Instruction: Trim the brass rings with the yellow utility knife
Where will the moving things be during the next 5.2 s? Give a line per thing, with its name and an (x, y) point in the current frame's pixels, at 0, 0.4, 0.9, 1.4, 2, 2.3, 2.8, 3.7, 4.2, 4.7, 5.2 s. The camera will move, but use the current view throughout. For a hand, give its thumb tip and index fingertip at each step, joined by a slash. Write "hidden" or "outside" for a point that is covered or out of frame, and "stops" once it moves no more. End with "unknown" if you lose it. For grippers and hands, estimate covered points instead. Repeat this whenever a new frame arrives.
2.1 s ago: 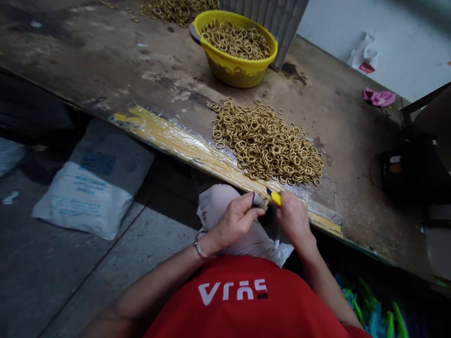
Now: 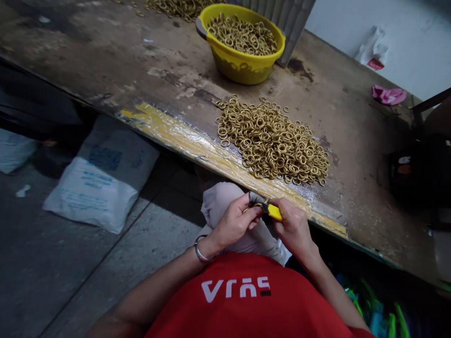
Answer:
yellow utility knife: (274, 212) (277, 203) (288, 183) (295, 197) (284, 215) (276, 215) (287, 185) (288, 211) (284, 199) (293, 185) (294, 200)
handful of brass rings: (247, 211) (247, 212) (247, 212) (248, 212) (251, 209) (250, 209) (250, 205) (251, 220) (250, 217) (249, 215) (254, 222)
brass ring: hidden hidden hidden (273, 197) (269, 205) (270, 203) (266, 204) hidden hidden hidden hidden
left hand: (264, 207)/(262, 211) (261, 217)/(265, 218) (255, 199)/(258, 206) (267, 194)/(265, 200) (271, 209)/(266, 212) (267, 209)/(262, 216) (268, 206)/(260, 210) (268, 207)/(266, 212) (269, 213)/(264, 220) (264, 201)/(266, 205) (272, 208)/(273, 210)
right hand: (278, 213)/(268, 206) (286, 206)/(279, 201) (292, 188)/(287, 183) (280, 196)/(278, 202) (283, 214)/(273, 209) (279, 214)/(269, 210) (295, 193)/(288, 184) (278, 208)/(273, 211) (294, 207)/(287, 204) (295, 190)/(293, 189) (278, 198)/(275, 201)

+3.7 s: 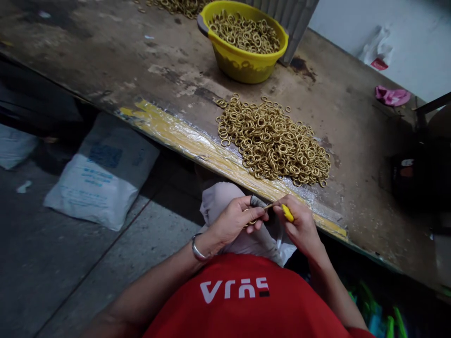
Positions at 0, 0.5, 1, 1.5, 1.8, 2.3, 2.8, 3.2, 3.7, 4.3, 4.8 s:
yellow utility knife: (288, 213) (284, 201) (293, 187) (294, 202) (279, 217) (293, 193) (299, 174) (291, 194) (280, 212) (295, 194) (312, 171)
handful of brass rings: (250, 222) (249, 219) (249, 217) (253, 225) (253, 224) (252, 223) (250, 215) (250, 207) (246, 207) (257, 219) hidden
brass ring: hidden hidden hidden (272, 205) (271, 206) (273, 218) hidden hidden hidden hidden hidden
brass ring: hidden hidden hidden hidden hidden hidden hidden (274, 203) (265, 203) (274, 217) hidden
left hand: (268, 208)/(265, 214) (269, 215)/(263, 222) (264, 203)/(266, 206) (271, 210)/(273, 212) (272, 211)/(266, 216) (269, 222)/(265, 228) (263, 202)/(263, 204) (266, 206)/(268, 204) (264, 207)/(259, 211) (271, 221)/(268, 225) (286, 246)/(284, 233)
right hand: (278, 210)/(273, 213) (294, 209)/(287, 205) (295, 192)/(293, 190) (278, 200)/(275, 202) (276, 214)/(269, 214) (301, 204)/(294, 200) (301, 179)/(296, 176) (279, 201)/(281, 206) (271, 211)/(274, 219) (301, 204)/(298, 203) (309, 170)/(308, 175)

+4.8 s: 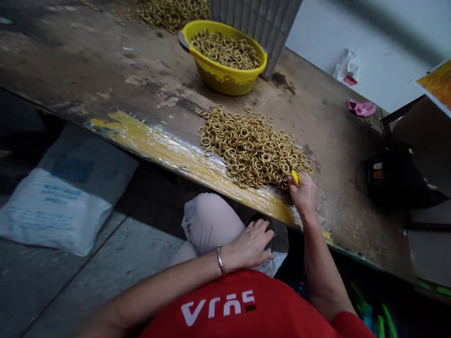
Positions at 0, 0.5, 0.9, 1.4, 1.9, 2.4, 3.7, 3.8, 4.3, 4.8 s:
yellow utility knife: (295, 177) (282, 199) (269, 217) (277, 196) (283, 169) (273, 203) (279, 182) (275, 190) (258, 215) (263, 191)
brass ring: hidden (266, 208) (257, 208) (259, 226) hidden hidden hidden hidden hidden hidden
brass ring: hidden hidden hidden hidden hidden hidden hidden (255, 195) (245, 208) (242, 207)
left hand: (272, 255)/(270, 241) (261, 213)/(255, 220) (257, 213)/(255, 215) (254, 227)/(251, 235) (243, 209)/(246, 214) (251, 208)/(249, 210) (239, 196)/(239, 200) (243, 200)/(243, 199) (247, 214)/(244, 216) (239, 213)/(232, 221)
right hand: (291, 177)/(291, 182) (269, 202)/(273, 209) (268, 216)/(266, 221) (282, 205)/(277, 204) (279, 169)/(276, 169) (254, 205)/(253, 209) (261, 183)/(261, 186) (255, 192)/(256, 194) (256, 214)/(250, 216) (272, 198)/(267, 197)

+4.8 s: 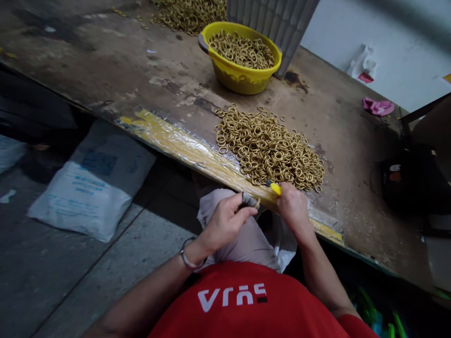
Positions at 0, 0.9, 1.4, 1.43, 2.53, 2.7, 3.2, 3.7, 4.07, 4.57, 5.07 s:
yellow utility knife: (276, 189) (277, 195) (270, 209) (270, 209) (294, 183) (287, 191) (286, 198) (281, 196) (267, 210) (290, 185) (304, 177)
handful of brass rings: hidden hidden hidden hidden (239, 207) (243, 210) (243, 219) (243, 207) (242, 206) (242, 212) (243, 213)
brass ring: hidden hidden hidden hidden hidden (262, 195) (262, 201) (262, 203) (259, 200) (258, 209) hidden
left hand: (254, 208)/(248, 216) (262, 197)/(259, 197) (262, 205)/(259, 208) (262, 204)/(259, 208) (253, 188)/(249, 195) (260, 194)/(257, 197) (262, 206)/(259, 203) (264, 210)/(261, 211) (260, 207)/(255, 209) (261, 216)/(254, 222) (255, 200)/(255, 206)
right hand: (284, 196)/(279, 195) (264, 197)/(262, 200) (273, 211)/(263, 204) (274, 211)/(263, 204) (277, 182)/(275, 186) (267, 194)/(266, 198) (268, 199)/(261, 191) (266, 198)/(262, 200) (274, 212)/(265, 206) (292, 189)/(289, 187) (289, 174)/(291, 181)

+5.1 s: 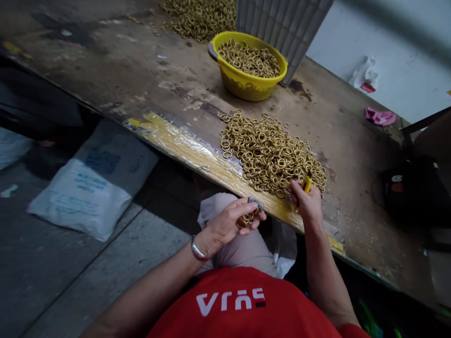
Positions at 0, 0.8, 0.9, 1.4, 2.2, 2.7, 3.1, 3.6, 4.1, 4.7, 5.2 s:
yellow utility knife: (307, 184) (288, 198) (284, 206) (274, 211) (272, 208) (285, 202) (284, 203) (277, 199) (273, 217) (289, 200) (291, 194)
handful of brass rings: (247, 219) (249, 203) (248, 203) (247, 206) (246, 206) (242, 213) (238, 208) (245, 215) (242, 219) (252, 236) (245, 218)
brass ring: (289, 195) (268, 198) (265, 201) (264, 203) (262, 200) (262, 208) (261, 206) (261, 208) (258, 208) (272, 231) hidden
left hand: (259, 206)/(258, 213) (268, 204)/(266, 205) (267, 204)/(263, 205) (265, 207)/(262, 208) (262, 209)/(259, 211) (261, 217)/(255, 219) (253, 207)/(254, 204) (258, 213)/(252, 219) (257, 212)/(255, 213) (269, 240)/(263, 243) (253, 203)/(258, 214)
right hand: (293, 181)/(294, 188) (273, 196)/(276, 209) (273, 202)/(276, 214) (278, 212)/(274, 214) (277, 205)/(273, 208) (267, 205)/(265, 205) (266, 205)/(269, 211) (262, 202)/(267, 213) (266, 216)/(270, 223) (293, 209)/(287, 207) (292, 198)/(287, 198)

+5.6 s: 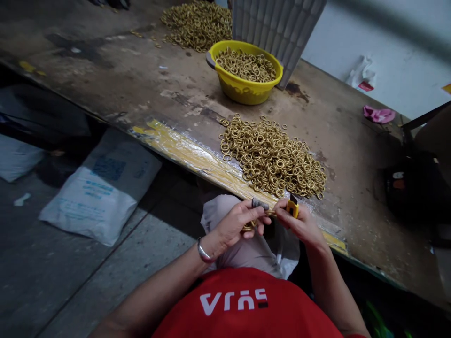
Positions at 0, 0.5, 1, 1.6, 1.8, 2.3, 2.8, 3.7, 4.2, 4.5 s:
yellow utility knife: (292, 207) (287, 209) (276, 219) (297, 198) (288, 192) (295, 204) (277, 212) (292, 202) (284, 207) (283, 207)
handful of brass rings: (249, 225) (248, 235) (249, 218) hidden hidden hidden hidden hidden hidden hidden
brass ring: (271, 213) (267, 216) (266, 211) (283, 234) (285, 240) hidden hidden hidden hidden hidden
brass ring: hidden hidden hidden hidden hidden hidden hidden (277, 197) (264, 207) (263, 208)
left hand: (266, 210)/(266, 212) (269, 219)/(267, 223) (267, 220)/(264, 222) (282, 244)/(275, 247) (284, 249)/(282, 243) (277, 206)/(273, 208) (270, 207)/(268, 210) (264, 208)/(263, 209) (264, 208)/(262, 209) (267, 212)/(265, 210)
right hand: (277, 210)/(276, 216) (272, 210)/(271, 220) (281, 222)/(274, 222) (295, 201)/(292, 203) (285, 193)/(286, 197) (279, 203)/(279, 208) (280, 214)/(272, 210) (278, 202)/(281, 209) (269, 203)/(267, 206) (267, 205)/(263, 209)

